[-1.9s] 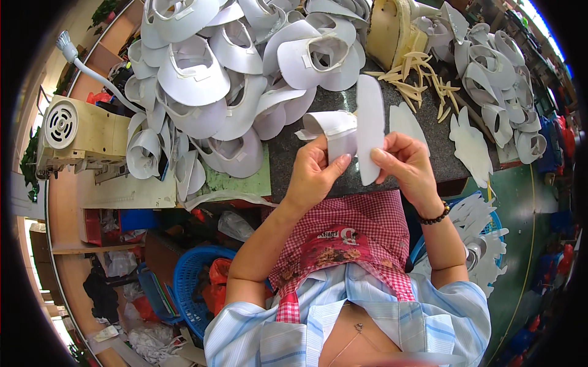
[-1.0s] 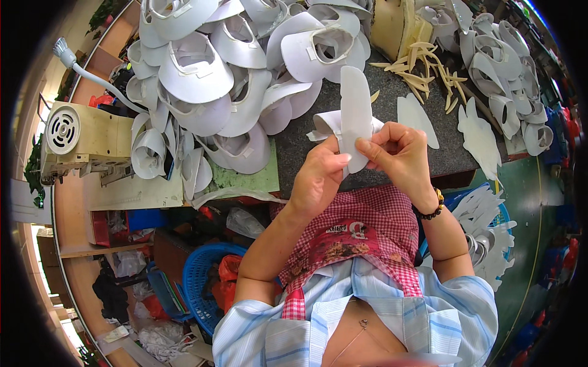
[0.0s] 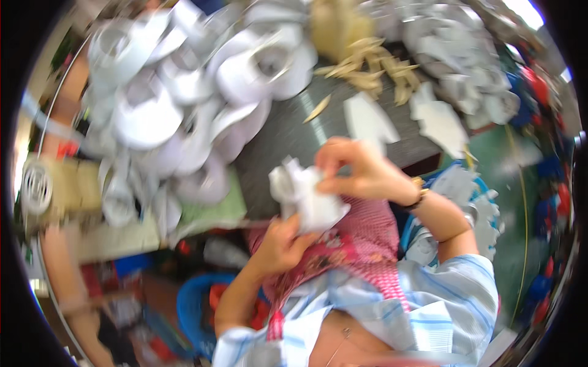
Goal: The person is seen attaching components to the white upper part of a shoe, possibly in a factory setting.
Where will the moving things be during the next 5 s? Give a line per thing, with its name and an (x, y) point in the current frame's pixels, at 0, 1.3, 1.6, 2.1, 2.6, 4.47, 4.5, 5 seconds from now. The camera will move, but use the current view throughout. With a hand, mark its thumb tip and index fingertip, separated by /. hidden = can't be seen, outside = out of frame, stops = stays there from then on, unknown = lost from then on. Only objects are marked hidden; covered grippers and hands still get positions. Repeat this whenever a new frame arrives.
white shoe upper with sparkly trim: (308, 195) (326, 190) (309, 181) (287, 193) (283, 168) (295, 165) (293, 165) (274, 154)
left hand: (316, 234)/(320, 216) (323, 215)/(326, 201) (313, 214)/(318, 195) (274, 220)/(282, 208) (257, 161)/(256, 142) (298, 205)/(298, 182) (298, 206)/(298, 183) (300, 194)/(305, 177)
right hand: (321, 191)/(331, 177) (338, 213)/(339, 202) (321, 216)/(327, 193) (325, 158)/(315, 175) (302, 160)/(290, 158) (333, 191)/(325, 179) (332, 190)/(324, 180) (329, 120)/(323, 109)

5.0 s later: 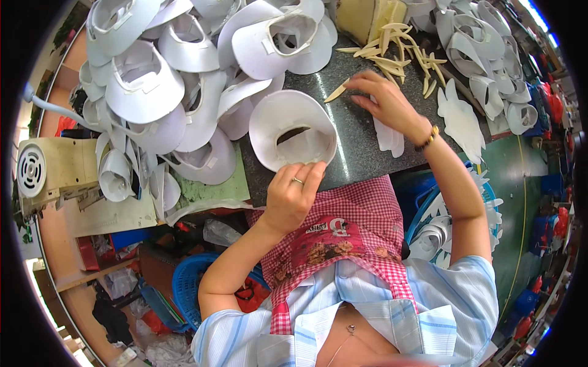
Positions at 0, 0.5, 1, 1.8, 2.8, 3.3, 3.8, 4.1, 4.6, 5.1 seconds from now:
white shoe upper with sparkly trim: (292, 131) (308, 131) (325, 141) (328, 140) (327, 150) (332, 150) (329, 136) (312, 132) (293, 134) (290, 150)
thin beige foam strip: (337, 91) (319, 170) (322, 150) (324, 148) (325, 157) (323, 156) (321, 156) hidden hidden hidden
left hand: (316, 178)/(325, 161) (316, 185)/(328, 164) (319, 190)/(320, 166) (318, 193)/(320, 165) (318, 191)/(318, 179) (326, 193)/(320, 171) (322, 184)/(315, 164) (310, 171)/(313, 145) (276, 168)/(279, 136) (276, 200)/(274, 149)
right hand: (356, 101)/(350, 88) (342, 158)/(334, 149) (346, 172)/(334, 158) (341, 171)/(334, 154) (356, 195)/(344, 172) (354, 190)/(342, 163) (352, 174)/(342, 158) (342, 160)/(334, 144) (311, 165)/(320, 142) (313, 199)/(314, 191)

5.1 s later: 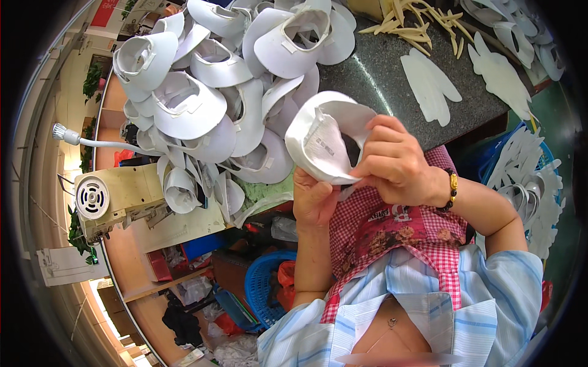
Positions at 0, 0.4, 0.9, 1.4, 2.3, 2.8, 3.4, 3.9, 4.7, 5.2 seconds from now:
white shoe upper with sparkly trim: (329, 139) (326, 140) (337, 148) (346, 149) (334, 154) (381, 168) (353, 135) (363, 155) (368, 129) (369, 147)
left hand: (323, 189)/(316, 142) (341, 198)/(330, 152) (335, 193)/(335, 163) (353, 189)/(343, 164) (347, 190)/(333, 158) (375, 183)/(359, 148) (370, 161)/(357, 120) (344, 131)/(346, 104) (386, 156)/(372, 124) (366, 142)/(368, 141)
right hand: (360, 183)/(358, 174) (365, 186)/(365, 173) (375, 196)/(377, 182) (381, 190)/(377, 174) (358, 201)/(362, 185) (341, 151)/(362, 153) (355, 114)/(370, 123) (365, 138)/(378, 135) (399, 116)/(400, 128) (389, 134)/(380, 120)

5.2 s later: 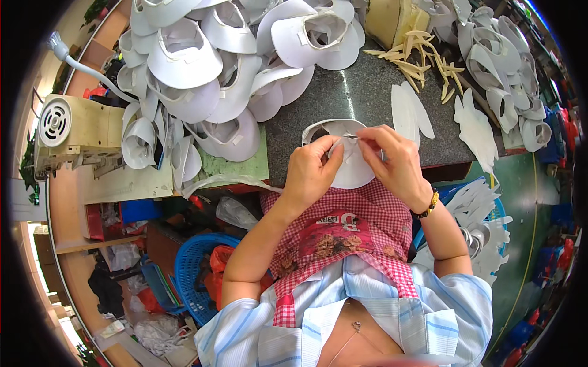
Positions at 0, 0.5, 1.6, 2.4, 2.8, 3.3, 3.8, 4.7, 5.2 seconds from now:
white shoe upper with sparkly trim: (342, 152) (344, 156) (348, 165) (346, 165) (344, 165) (347, 165) (346, 165) stops
plain white shoe upper: (274, 76) (274, 76) (274, 76) (274, 76) (274, 76) (274, 76) (274, 76) (276, 87) (281, 89)
left hand: (340, 147)/(341, 147) (341, 146)/(343, 137) (344, 162)/(346, 148) (342, 165)/(346, 146) (348, 158)/(345, 153) (344, 158)/(345, 150) (345, 162)/(346, 151) (280, 92)/(282, 84) (270, 84)/(277, 77)
right hand: (365, 145)/(362, 131) (355, 145)/(353, 136) (354, 150)/(357, 145) (356, 152)/(358, 144) (357, 151)/(355, 146) (358, 154)/(362, 149) (357, 153)/(360, 149) (286, 67)/(281, 62) (298, 82)/(280, 76)

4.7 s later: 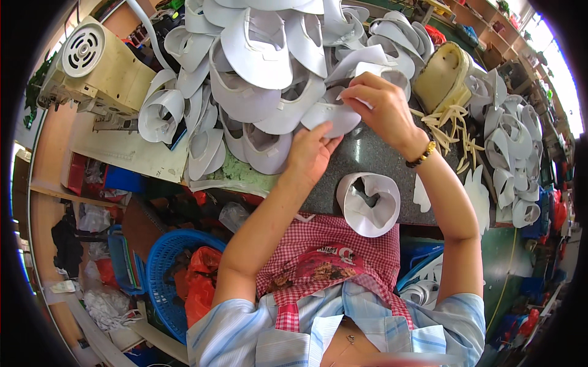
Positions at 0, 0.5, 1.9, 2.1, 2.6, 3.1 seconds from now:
left hand: (330, 120)/(330, 112) (324, 110)/(329, 104) (334, 165)/(324, 145) (369, 232)/(378, 201) (351, 217)/(357, 211) (355, 224)/(362, 215)
right hand: (349, 101)/(347, 96) (349, 117)/(336, 106) (423, 164)/(429, 179) (417, 199)/(429, 215) (375, 207)/(391, 194) (390, 215)/(404, 195)

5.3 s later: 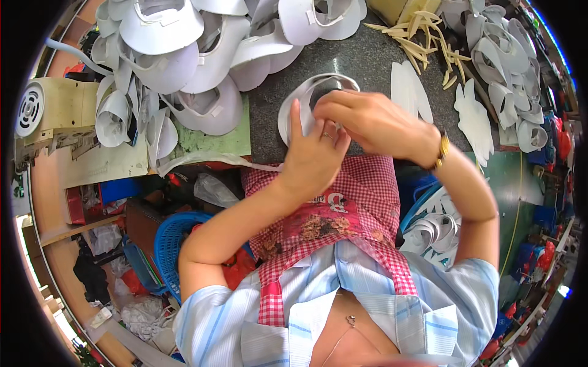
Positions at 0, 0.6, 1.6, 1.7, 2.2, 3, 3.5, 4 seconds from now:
white shoe upper with sparkly trim: (314, 103) (330, 111) (341, 108) (342, 110) (344, 119) (364, 116) (355, 107) (369, 112)
left hand: (334, 154)/(339, 128) (337, 152)/(352, 136) (336, 145)/(337, 125) (333, 148)/(333, 130) (326, 163)/(328, 147) (338, 146)/(341, 127) (340, 142)/(345, 129) (360, 143)/(361, 126)
right hand: (359, 118)/(345, 104) (365, 122)/(358, 117) (367, 141)/(351, 123) (370, 142)/(354, 122) (363, 149)/(348, 125) (387, 142)/(371, 121) (383, 138)/(375, 116) (394, 143)/(377, 112)

